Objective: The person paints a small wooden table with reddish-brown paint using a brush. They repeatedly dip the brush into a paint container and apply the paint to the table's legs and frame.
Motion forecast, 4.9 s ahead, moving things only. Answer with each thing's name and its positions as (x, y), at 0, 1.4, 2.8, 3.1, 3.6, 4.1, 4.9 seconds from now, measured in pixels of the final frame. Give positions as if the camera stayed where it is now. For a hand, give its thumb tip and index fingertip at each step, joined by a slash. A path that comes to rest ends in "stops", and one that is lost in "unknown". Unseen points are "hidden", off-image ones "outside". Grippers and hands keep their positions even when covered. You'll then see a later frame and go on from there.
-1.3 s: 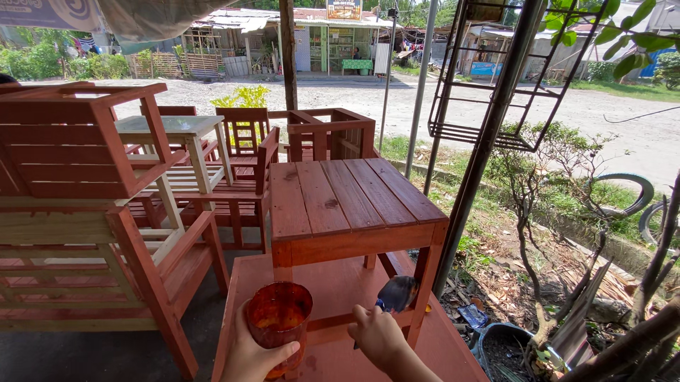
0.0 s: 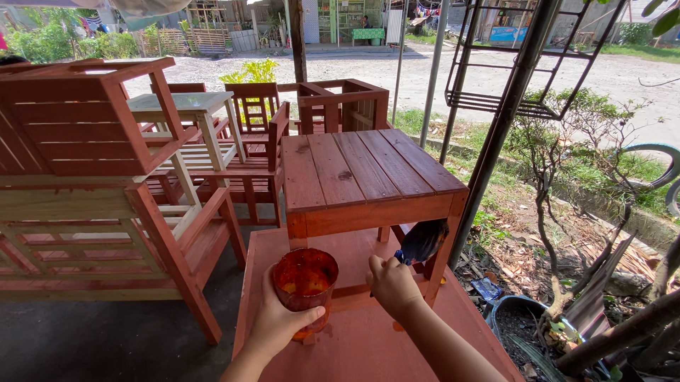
red-stained plastic paint cup: (305, 290) (294, 308) (330, 288) (309, 299) (307, 302) (330, 300) (300, 301)
paintbrush with black and yellow handle: (410, 253) (409, 275) (483, 234) (388, 247) (410, 241) (471, 243) (356, 232)
left hand: (322, 306)/(284, 261) (311, 325)/(274, 282) (350, 304)/(312, 262) (328, 311)/(285, 271) (327, 312)/(283, 275) (350, 314)/(308, 271) (321, 311)/(271, 272)
right hand: (385, 288)/(382, 275) (383, 286)/(381, 276) (512, 243)/(512, 237) (407, 259)/(406, 256) (425, 254)/(424, 250) (489, 256)/(488, 253) (371, 244)/(371, 241)

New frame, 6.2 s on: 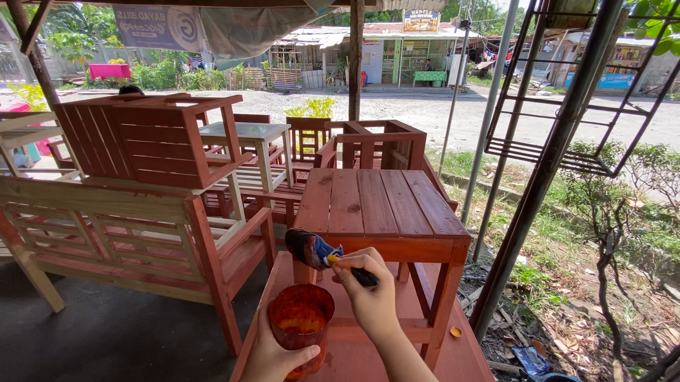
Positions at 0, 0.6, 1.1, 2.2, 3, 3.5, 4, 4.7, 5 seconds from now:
red-stained plastic paint cup: (301, 326) (350, 327) (357, 339) (347, 357) (368, 325) (366, 329) (362, 347) (362, 362) (355, 370)
paintbrush with black and yellow handle: (327, 256) (494, 274) (481, 343) (444, 374) (493, 273) (495, 283) (472, 353) outside outside
left hand: (316, 341)/(278, 297) (366, 347)/(331, 296) (373, 357)/(335, 309) (361, 377)/(327, 325) (383, 347)/(351, 292) (381, 351)/(350, 295) (377, 369)/(346, 312) outside/(347, 328) outside/(339, 337)
right hand: (335, 267)/(336, 265) (520, 289)/(520, 285) (496, 341)/(501, 345) (448, 364)/(454, 376) (500, 276)/(507, 290) (510, 301)/(517, 312) (479, 374)/outside outside outside

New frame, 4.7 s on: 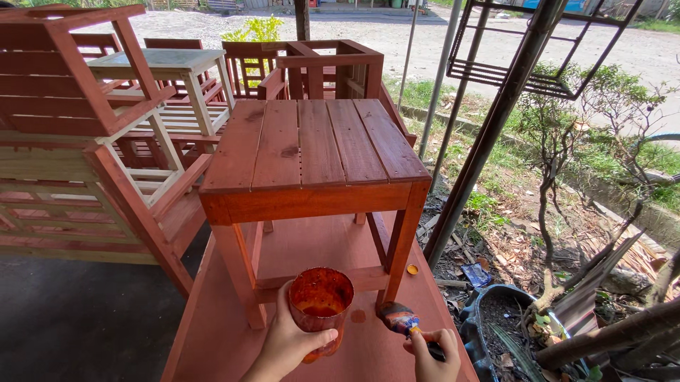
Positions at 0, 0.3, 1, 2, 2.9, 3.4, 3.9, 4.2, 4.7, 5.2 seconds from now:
red-stained plastic paint cup: (321, 310) (315, 316) (316, 306) (291, 307) (226, 319) (267, 318) (277, 323) (246, 325) (203, 332) (232, 325)
paintbrush with black and yellow handle: (409, 328) (403, 324) (425, 284) (413, 277) (314, 299) (388, 293) (427, 301) (388, 303) (272, 325) (347, 304)
left hand: (335, 330)/(304, 277) (327, 341)/(296, 286) (330, 329)/(299, 277) (310, 324)/(270, 277) (240, 339)/(203, 293) (284, 332)/(245, 293) (295, 338)/(255, 296) (262, 342)/(223, 299) (219, 347)/(178, 305) (250, 339)/(212, 296)
right hand: (415, 332)/(420, 342) (406, 321)/(411, 330) (435, 287)/(438, 295) (438, 276)/(437, 274) (322, 314)/(327, 311) (397, 309)/(403, 304) (426, 314)/(435, 314) (379, 312)/(387, 311) (270, 336)/(277, 340) (352, 319)/(359, 317)

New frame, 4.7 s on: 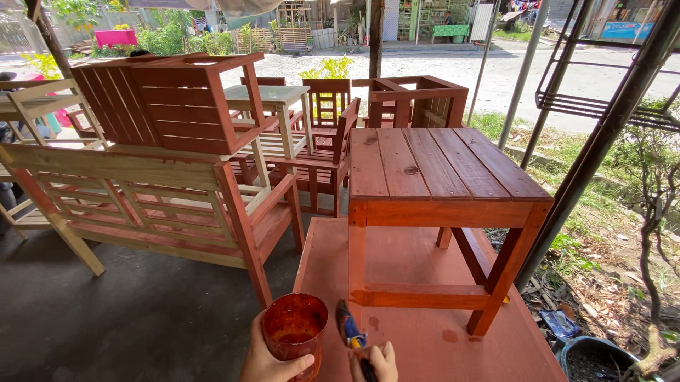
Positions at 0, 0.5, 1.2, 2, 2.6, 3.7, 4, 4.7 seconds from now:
red-stained plastic paint cup: (294, 333) (321, 330) (341, 323) (273, 303) (281, 311) (291, 289) (292, 289) (302, 308)
paintbrush with black and yellow handle: (354, 337) (427, 328) (464, 318) (409, 267) (401, 330) (427, 248) (436, 269) (416, 371)
left hand: (311, 349)/(273, 306) (339, 347)/(302, 301) (360, 336)/(319, 300) (283, 323)/(256, 276) (287, 333)/(265, 284) (297, 310)/(284, 255) (298, 311)/(288, 255) (306, 330)/(297, 276)
right hand: (351, 349)/(358, 353) (432, 345)/(440, 343) (468, 332)/(482, 336) (420, 288)/(430, 294) (409, 342)/(415, 344) (446, 263)/(458, 274) (458, 292)/(467, 305) outside

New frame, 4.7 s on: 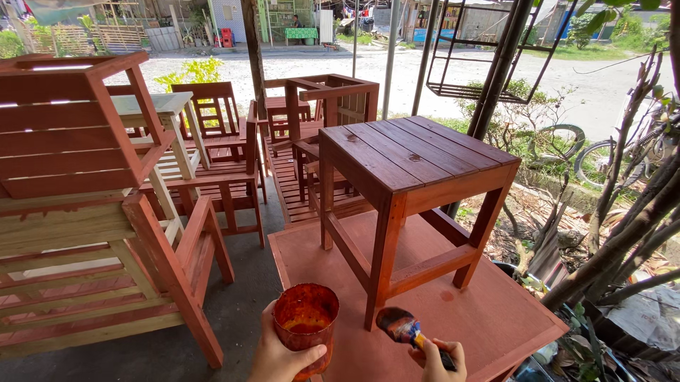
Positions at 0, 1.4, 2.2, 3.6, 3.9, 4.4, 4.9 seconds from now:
red-stained plastic paint cup: (305, 325) (310, 328) (302, 331) (319, 317) (325, 314) (327, 310) (329, 326)
paintbrush with black and yellow handle: (414, 335) (411, 336) (401, 335) (416, 299) (435, 271) (446, 249) (418, 315)
left hand: (321, 344)/(284, 296) (324, 348)/(290, 300) (317, 350)/(285, 303) (336, 335)/(297, 289) (341, 333)/(300, 286) (344, 328)/(302, 281) (346, 343)/(306, 299)
right hand: (430, 339)/(433, 346) (422, 329)/(425, 337) (412, 327)/(415, 334) (432, 297)/(437, 302) (458, 274)/(464, 279) (468, 264)/(478, 269) (439, 329)/(447, 335)

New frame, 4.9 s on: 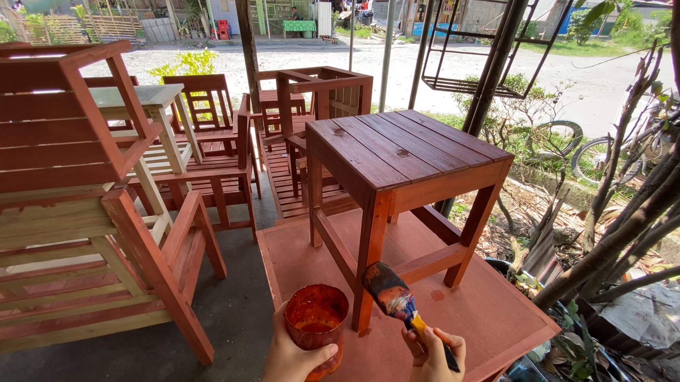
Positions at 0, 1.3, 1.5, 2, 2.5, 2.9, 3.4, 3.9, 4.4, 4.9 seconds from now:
red-stained plastic paint cup: (316, 326) (347, 342) (344, 343) (368, 330) stops
paintbrush with black and yellow handle: (409, 314) (396, 327) (401, 303) (422, 305) (402, 299) (460, 283) (461, 285) (392, 310) (439, 290) (497, 251)
left hand: (334, 343)/(295, 298) (349, 350)/(320, 313) (333, 347)/(309, 310) (294, 331)/(275, 301) (303, 321)/(285, 295) (312, 315)/(295, 287) (315, 314)/(298, 285) (309, 319)/(290, 290) (317, 318)/(301, 289) (331, 307)/(316, 277)
right hand: (429, 329)/(437, 335) (409, 320)/(414, 327) (415, 296)/(421, 303) (438, 309)/(440, 309) (415, 308)/(418, 308) (472, 292)/(476, 292) (460, 294)/(467, 297) (394, 311)/(405, 318) (448, 294)/(452, 292) (519, 261)/(521, 262)

